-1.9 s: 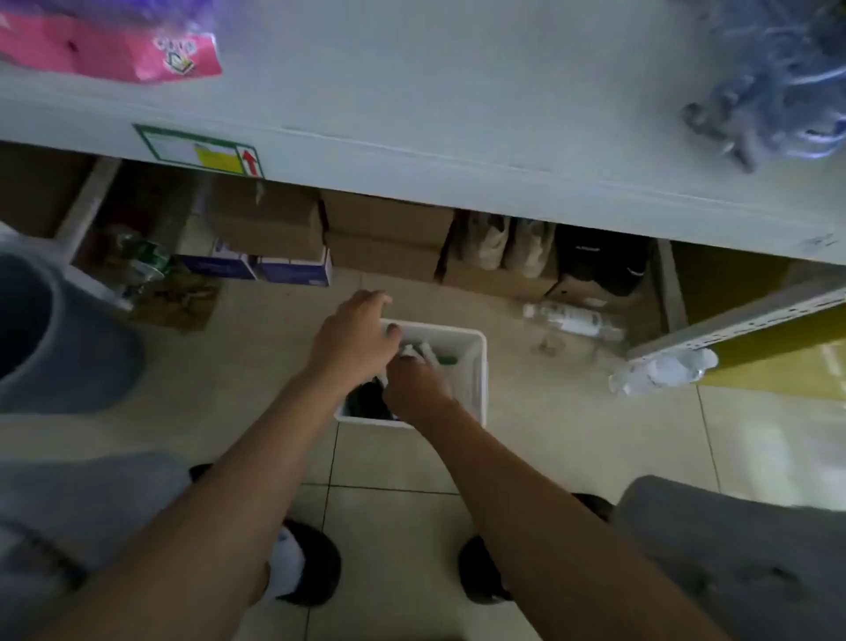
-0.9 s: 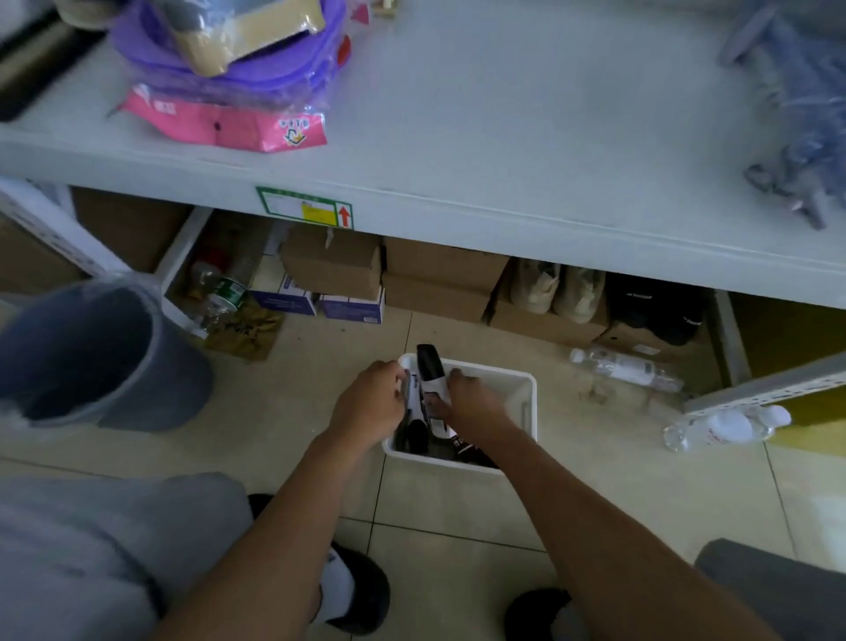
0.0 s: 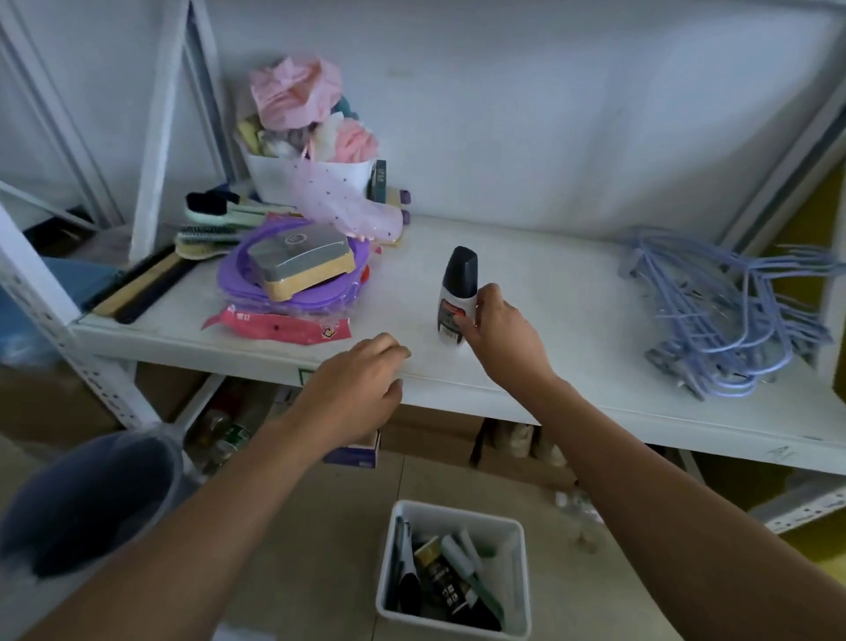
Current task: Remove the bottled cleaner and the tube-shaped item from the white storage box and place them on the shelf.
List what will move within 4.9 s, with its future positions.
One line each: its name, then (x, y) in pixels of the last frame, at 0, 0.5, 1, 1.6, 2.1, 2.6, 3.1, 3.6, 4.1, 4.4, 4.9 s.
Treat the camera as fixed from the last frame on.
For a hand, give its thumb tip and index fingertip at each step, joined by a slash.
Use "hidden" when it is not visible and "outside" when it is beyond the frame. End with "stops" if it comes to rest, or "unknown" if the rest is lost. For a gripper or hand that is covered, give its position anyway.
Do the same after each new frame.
white cleaner bottle with black cap: (457, 296) (442, 276) (441, 275) (441, 275) (441, 275) (441, 275) (441, 275) (441, 275) (440, 273) (443, 268) (430, 295)
black and gold tube: (444, 579) (444, 579) (444, 579) (444, 579) (432, 565) (443, 508) (496, 350) (467, 326) (470, 322) (475, 316) (476, 309)
left hand: (407, 372)/(415, 341) (425, 355)/(417, 316) (452, 448)/(449, 410) (402, 548)/(398, 477) (405, 545)/(404, 480) (430, 498)/(423, 442) (437, 380)/(418, 323) (425, 358)/(406, 307) (458, 303)/(417, 259) (460, 291)/(434, 272) (433, 312)/(413, 286)
right hand: (463, 310)/(482, 311) (445, 302)/(463, 289) (469, 410)/(480, 405) (453, 573)/(448, 545) (445, 590)/(454, 568) (440, 547)/(457, 521) (492, 372)/(511, 373) (460, 325)/(483, 337) (458, 347)/(463, 306) (460, 336)/(473, 305) (462, 342)/(476, 309)

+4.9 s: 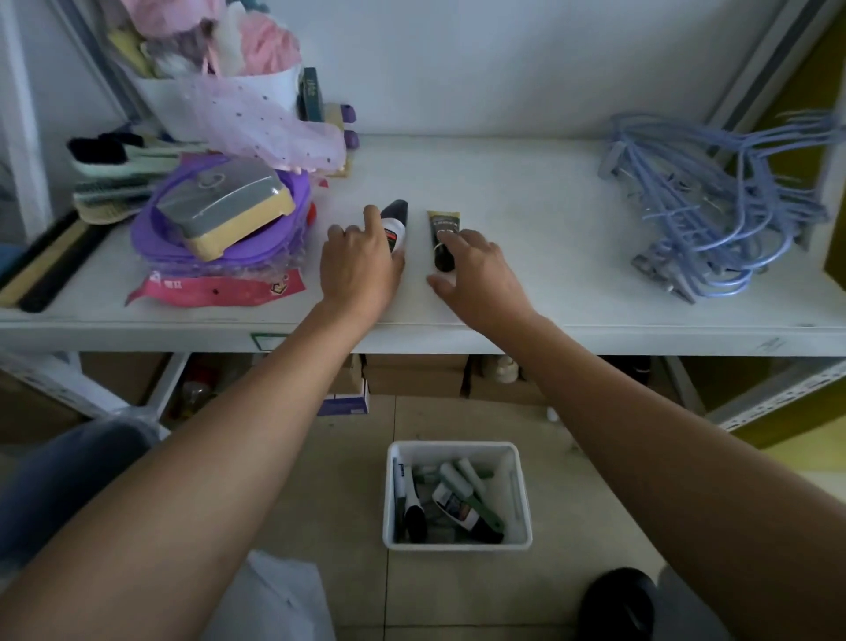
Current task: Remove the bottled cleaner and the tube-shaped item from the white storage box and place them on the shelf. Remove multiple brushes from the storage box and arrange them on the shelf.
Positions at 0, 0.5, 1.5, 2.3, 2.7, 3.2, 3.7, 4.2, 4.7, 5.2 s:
white cleaner bottle with black cap: (391, 229) (377, 243) stops
pair of green brushes: (472, 494) (472, 494) (448, 488) (478, 419) (535, 294) (551, 217) (558, 241) stops
left hand: (396, 248)/(367, 221) (405, 405)/(411, 375) (403, 508)/(414, 450) (424, 456)/(432, 403) (461, 356)/(447, 275) (458, 299)/(430, 228) (469, 339)/(441, 265) (444, 452)/(411, 375) (431, 488)/(404, 423) (446, 483)/(422, 425)
right hand: (432, 278)/(443, 238) (462, 408)/(465, 401) (445, 505)/(457, 465) (484, 443)/(487, 401) (545, 325)/(545, 275) (527, 241)/(561, 208) (527, 275)/(548, 213) (468, 411)/(475, 378) (467, 477)/(461, 465) (469, 483)/(468, 478)

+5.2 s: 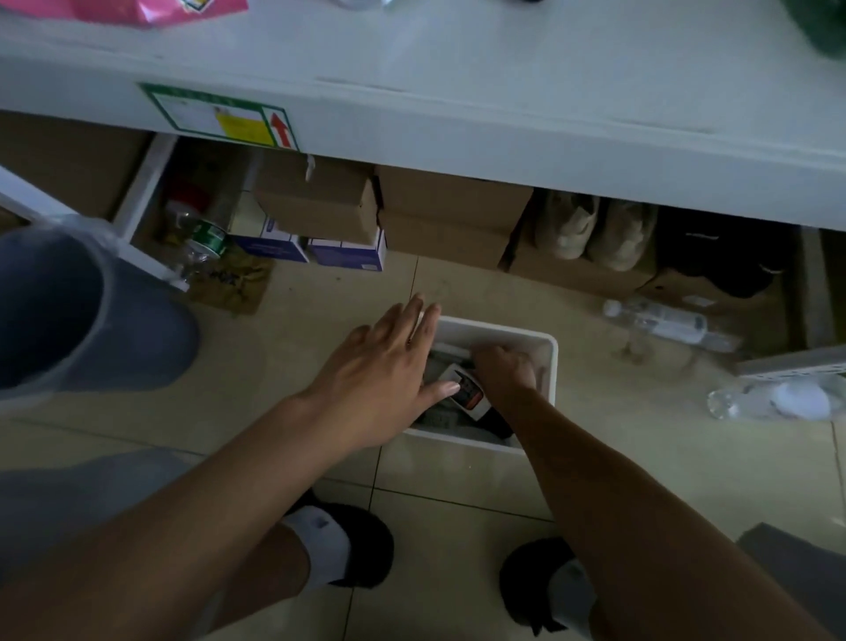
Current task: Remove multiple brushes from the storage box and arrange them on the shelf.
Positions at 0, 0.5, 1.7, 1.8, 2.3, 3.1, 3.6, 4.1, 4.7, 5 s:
green brush with white bristles: (456, 354) (470, 338) outside outside outside stops
gray brush with white bristles: hidden hidden (398, 366) (398, 366) (398, 366) (398, 366) (399, 358) (433, 329) (737, 8) (677, 29)
left hand: (458, 377)/(438, 296) (463, 368)/(436, 263) (588, 6)/outside (603, 2)/outside (501, 248)/(479, 82) (392, 387)/(365, 273) (388, 380)/(371, 276) (429, 330)/(421, 182) (551, 100)/outside (483, 18)/outside
right hand: (487, 370)/(488, 365) (520, 345)/(504, 330) outside outside (604, 59)/outside (417, 366)/(424, 350) (383, 369)/(397, 349) (446, 329)/(458, 318) outside outside

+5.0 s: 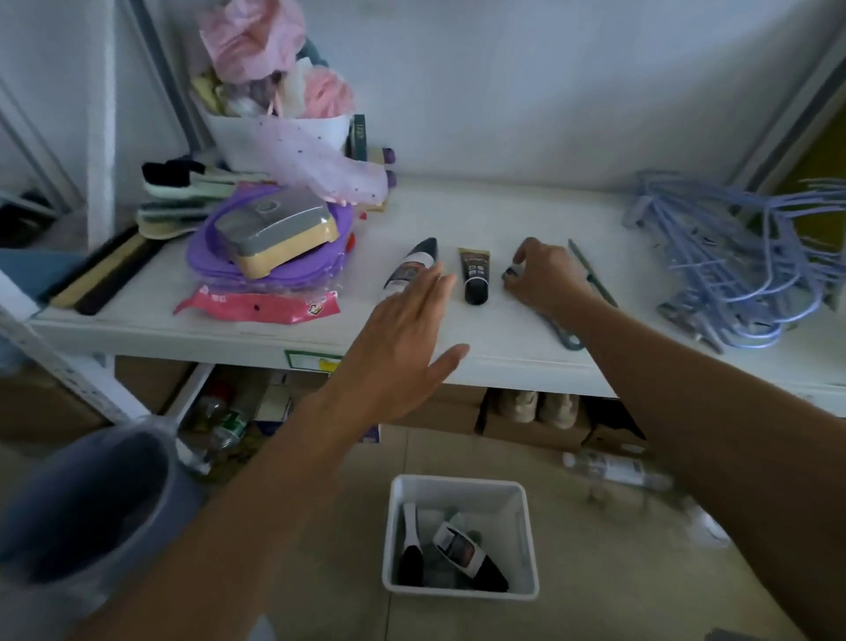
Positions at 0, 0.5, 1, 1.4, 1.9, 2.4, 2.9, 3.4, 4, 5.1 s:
gray brush with white bristles: (545, 312) (539, 304) (533, 295) (533, 295) (533, 295) (533, 295) (533, 295) (533, 295) (533, 295) (528, 280)
green brush with white bristles: hidden hidden hidden hidden (436, 535) (445, 530) (481, 469) (542, 322) (494, 315) (521, 302)
left hand: (463, 339)/(445, 268) (476, 350)/(456, 283) (455, 482)/(449, 420) (428, 512)/(422, 452) (432, 517)/(422, 457) (439, 507)/(430, 443) (473, 422)/(449, 355) (497, 391)/(457, 313) (516, 365)/(480, 287) (485, 409)/(450, 326)
right hand: (509, 274)/(520, 263) (507, 300)/(512, 265) (493, 458)/(484, 437) (464, 535)/(455, 522) (435, 554)/(434, 541) (447, 521)/(455, 508) (499, 462)/(498, 446) (582, 329)/(547, 309) (491, 330)/(525, 276) (528, 318)/(542, 284)

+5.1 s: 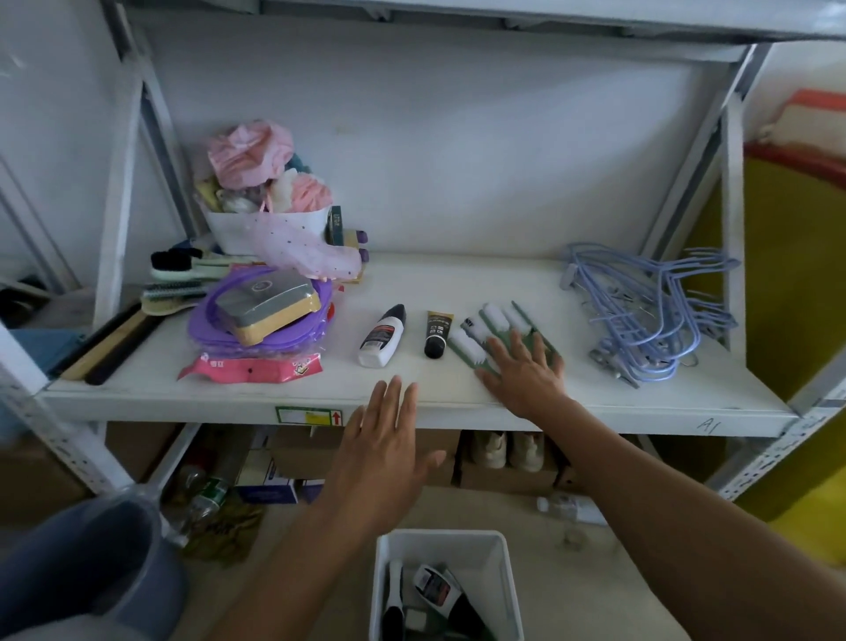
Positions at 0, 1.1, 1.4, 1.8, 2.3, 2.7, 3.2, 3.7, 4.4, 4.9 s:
pair of green brushes: (529, 329) (536, 311) stops
green brush with white bristles: (500, 325) (507, 305) stops
gray brush with white bristles: (477, 334) (489, 307) (496, 317) stops
green brush with white bristles: (473, 353) (482, 318) stops
pair of green scrub brushes: hidden hidden hidden hidden (439, 613) (439, 613) (439, 613) (428, 620) (435, 611) (442, 586)
white cleaner bottle with black cap: (444, 596) (444, 596) (444, 596) (444, 596) (444, 596) (431, 595) (420, 587) (440, 581) stops
left hand: (442, 440)/(411, 374) (448, 457)/(420, 394) (419, 484)/(397, 426) (420, 559)/(401, 492) (434, 547)/(423, 495) (434, 552)/(423, 501) (428, 551)/(418, 497) (426, 546)/(414, 492) (421, 548)/(409, 496) (433, 538)/(419, 472)
right hand: (479, 366)/(489, 337) (479, 347)/(497, 310) (480, 405)/(494, 358) (441, 562)/(437, 521) (463, 575)/(470, 569) (454, 577)/(459, 574) (441, 592)/(438, 558) (442, 616)/(430, 591) outside/(443, 614) (458, 590)/(452, 568)

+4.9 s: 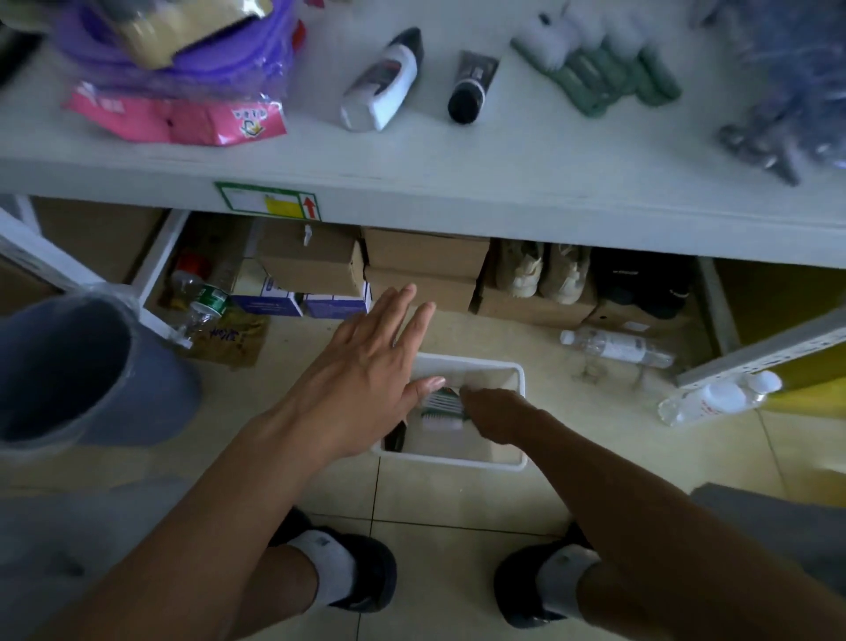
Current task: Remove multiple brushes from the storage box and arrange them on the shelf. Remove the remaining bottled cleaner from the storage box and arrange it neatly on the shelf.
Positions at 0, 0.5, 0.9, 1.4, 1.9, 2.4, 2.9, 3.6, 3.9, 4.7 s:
pair of green scrub brushes: (451, 408) (494, 331) (656, 60) (621, 62) (627, 77) stops
white cleaner bottle with black cap: (449, 397) (449, 397) (449, 397) (449, 397) (449, 397) (449, 397) (440, 392) (436, 402) (440, 358) (439, 129)
left hand: (442, 370)/(430, 289) (421, 306)/(394, 196) (455, 120)/outside (492, 116)/(475, 7) (464, 147)/(437, 29) (422, 366)/(404, 271) (409, 375)/(393, 302) (407, 374)/(384, 312) (395, 363)/(365, 280) (271, 168)/outside
right hand: (467, 410)/(463, 389) (545, 337)/(528, 300) (680, 118)/(691, 88) (628, 92)/(671, 39) (604, 116)/(661, 9) (437, 344)/(428, 264) (442, 406)/(440, 378) (454, 416)/(455, 399) (450, 382)/(456, 351) (441, 142)/(441, 69)

